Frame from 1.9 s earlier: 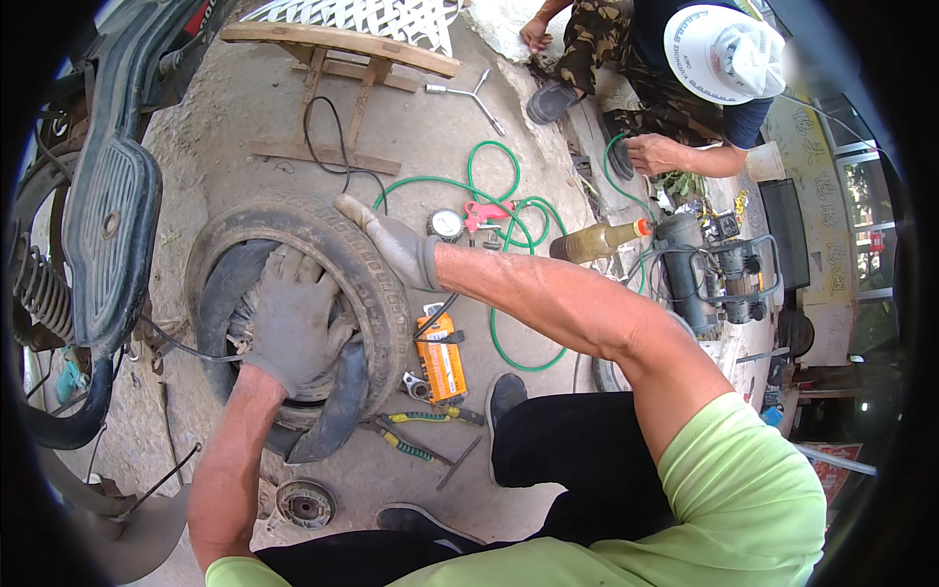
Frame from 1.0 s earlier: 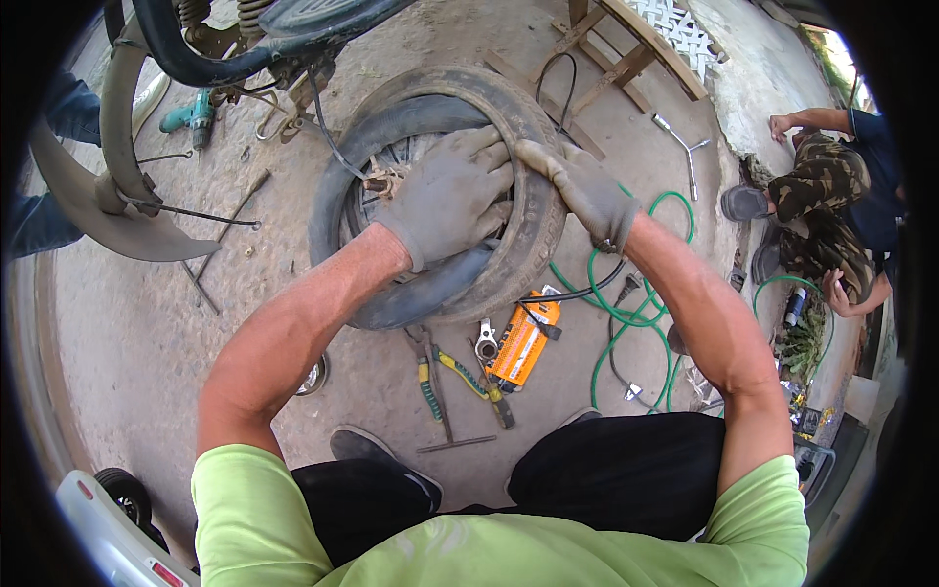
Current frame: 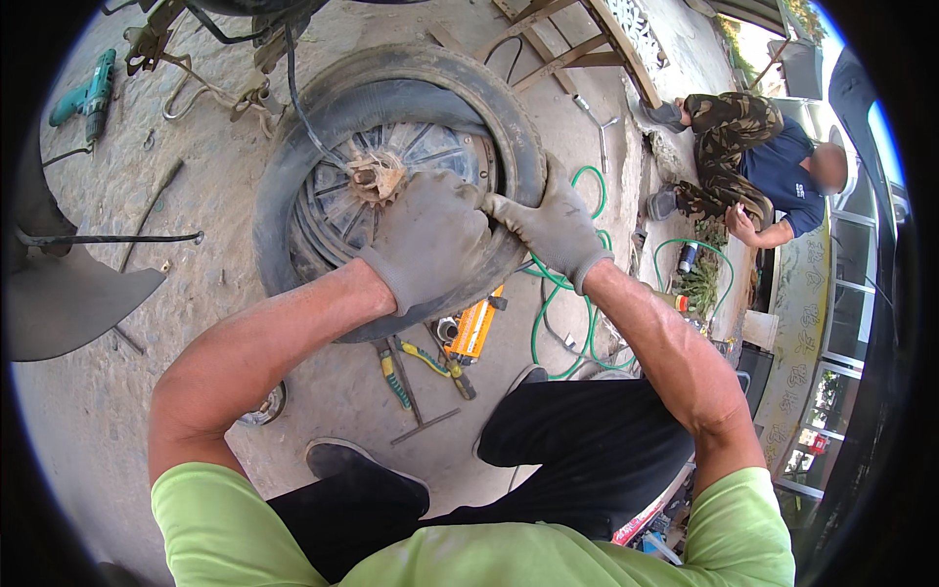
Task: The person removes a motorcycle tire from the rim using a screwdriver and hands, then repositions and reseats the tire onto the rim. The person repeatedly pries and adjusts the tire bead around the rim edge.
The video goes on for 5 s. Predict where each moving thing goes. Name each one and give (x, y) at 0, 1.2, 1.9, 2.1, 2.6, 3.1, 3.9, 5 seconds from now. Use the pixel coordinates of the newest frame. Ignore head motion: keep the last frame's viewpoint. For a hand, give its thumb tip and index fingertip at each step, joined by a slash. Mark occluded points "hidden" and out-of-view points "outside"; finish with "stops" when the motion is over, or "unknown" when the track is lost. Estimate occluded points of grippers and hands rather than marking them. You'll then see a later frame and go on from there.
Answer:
motorcycle wheel with dusty tire: (408, 188) (402, 195) (398, 199) (403, 189) (405, 187) (411, 173) (400, 156) (408, 168)
dark gray rubber inner tube: (381, 210) (372, 217) (389, 214) (381, 205) (385, 200) (382, 184) (346, 167) (384, 186)
left hand: (478, 239)/(467, 230) (471, 247)/(470, 229) (478, 232)/(496, 198) (484, 217)/(504, 184) (494, 193)/(504, 170) (478, 136)/(467, 115) (412, 94)/(438, 84) (454, 132)/(474, 97)
right hand: (487, 201)/(529, 151) (503, 195)/(540, 173) (496, 199)/(525, 184) (499, 191)/(524, 177) (505, 181)/(534, 165) (488, 125)/(508, 103) (472, 120)/(498, 109) (506, 70)/(471, 73)

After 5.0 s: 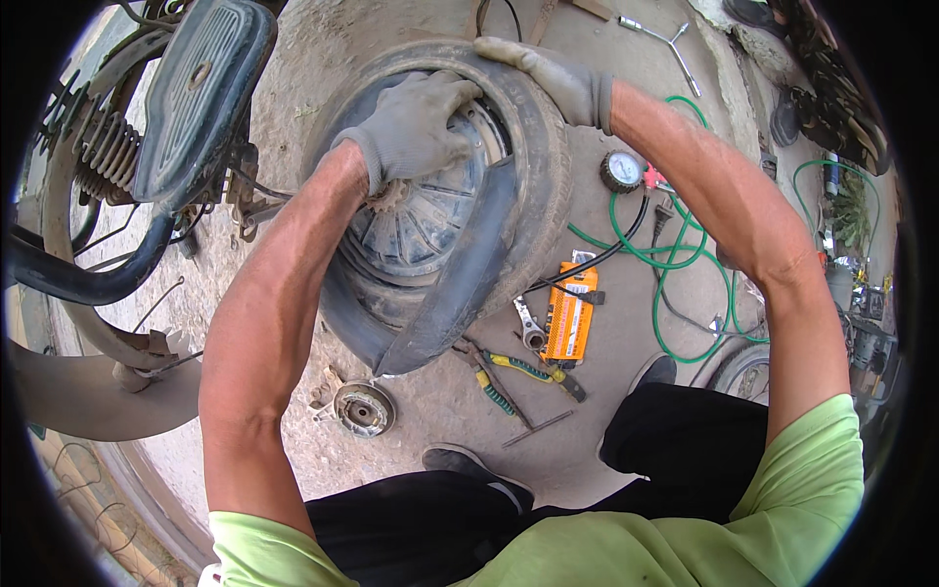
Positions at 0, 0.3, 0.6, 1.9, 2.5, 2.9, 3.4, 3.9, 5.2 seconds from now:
motorcycle wheel with dusty tire: (437, 194) (442, 195) (434, 206) (436, 196) (437, 197) (446, 199) (452, 209) (443, 199) (436, 190)
dark gray rubber inner tube: (415, 223) (417, 229) (409, 237) (407, 240) (408, 240) (407, 240) (407, 250) (408, 240) (402, 232)
yellow and black screwdriver: (563, 382) (563, 382) (563, 382) (563, 382) (563, 382) (563, 382) (563, 382) (554, 372) (545, 192)
left hand: (464, 141)/(474, 89) (474, 162)/(488, 114) (456, 182)/(480, 130) (428, 160)/(468, 120) (430, 159)/(459, 126) (438, 138)/(459, 117) (437, 138)/(471, 107) (426, 141)/(461, 115) (422, 130)/(456, 100)
right hand: (485, 46)/(459, 67) (490, 62)/(466, 85) (482, 92)/(464, 100) (476, 81)/(443, 100) (470, 95)/(464, 105) (477, 96)/(461, 100) (546, 86)/(524, 94) (579, 410)/(564, 390) (572, 223)/(553, 173)

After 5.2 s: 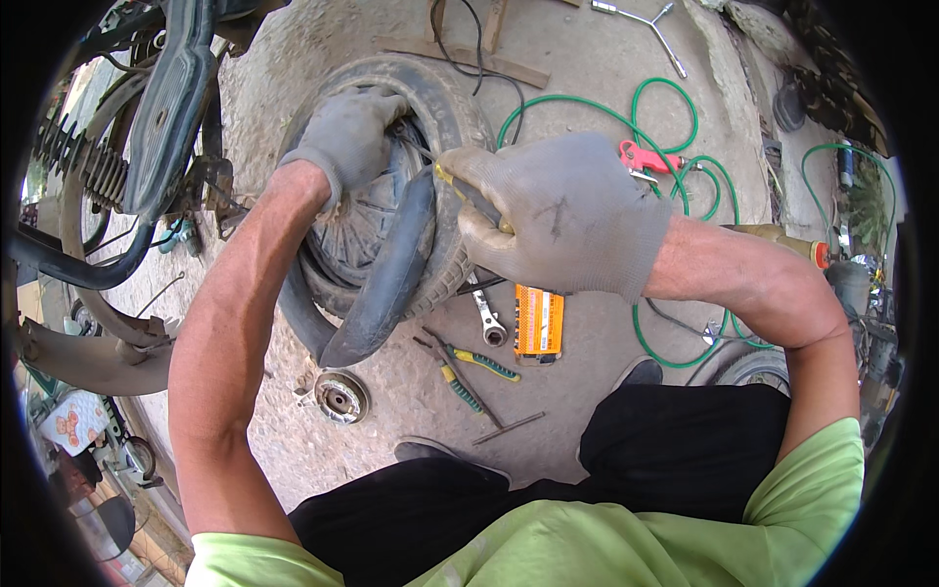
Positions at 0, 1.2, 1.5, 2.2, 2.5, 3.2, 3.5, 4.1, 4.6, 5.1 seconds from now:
motorcycle wheel with dusty tire: (387, 191) (382, 192) (381, 191) (386, 191) (389, 194) (382, 216) (380, 214) (383, 216) (380, 219) (366, 227)
dark gray rubber inner tube: (357, 232) (355, 231) (354, 229) (357, 229) (355, 231) (360, 247) (359, 250) (359, 253) (354, 257) (353, 249)
yellow and black screwdriver: (458, 185) (481, 182) (483, 196) (517, 195) (503, 223) (503, 223) (503, 223) (503, 223) hidden hidden
left hand: (370, 136)/(402, 104) (381, 134)/(403, 108) (379, 135)/(405, 109) (377, 138)/(404, 110) (384, 136)/(402, 113) (382, 162)/(388, 139) (388, 165)/(393, 139) (384, 168)/(388, 151) (359, 292)/(353, 252) (391, 342)/(381, 317)
right hand: (480, 214)/(462, 165) (510, 224)/(491, 159) (509, 238)/(486, 167) (515, 183)/(527, 163) (407, 140)/(447, 82) (405, 163)/(428, 94) (404, 160)/(427, 92) (405, 170)/(430, 86) (402, 169)/(431, 99) (498, 292)/(412, 257)

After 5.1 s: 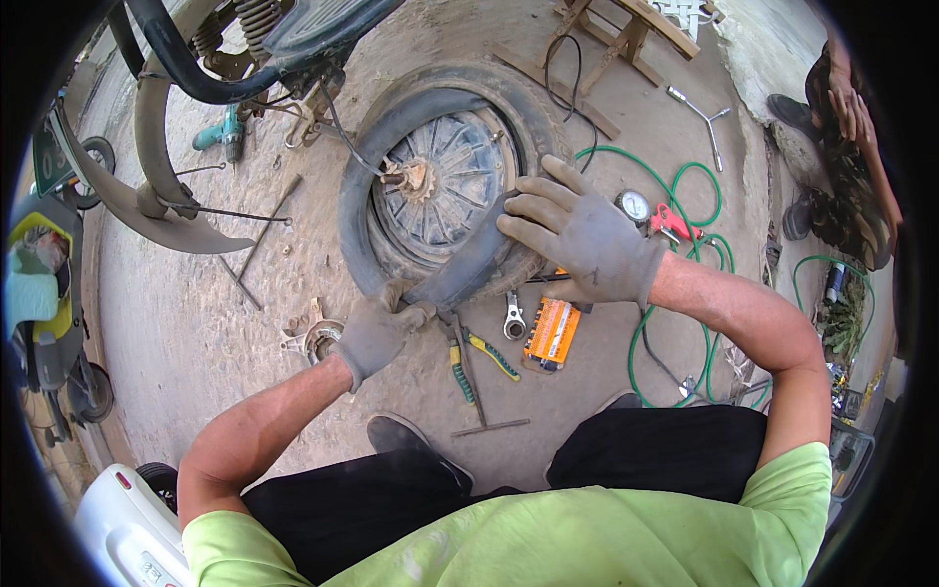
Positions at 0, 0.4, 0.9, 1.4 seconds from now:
dark gray rubber inner tube: (428, 203) (421, 185) stops
left hand: (424, 303)/(416, 280) (405, 278)/(393, 234) (453, 309)/(435, 229) (453, 306)/(456, 265)
right hand: (551, 282)/(503, 221) (535, 255)/(497, 232) (536, 261)/(506, 234) (530, 277)/(513, 247)

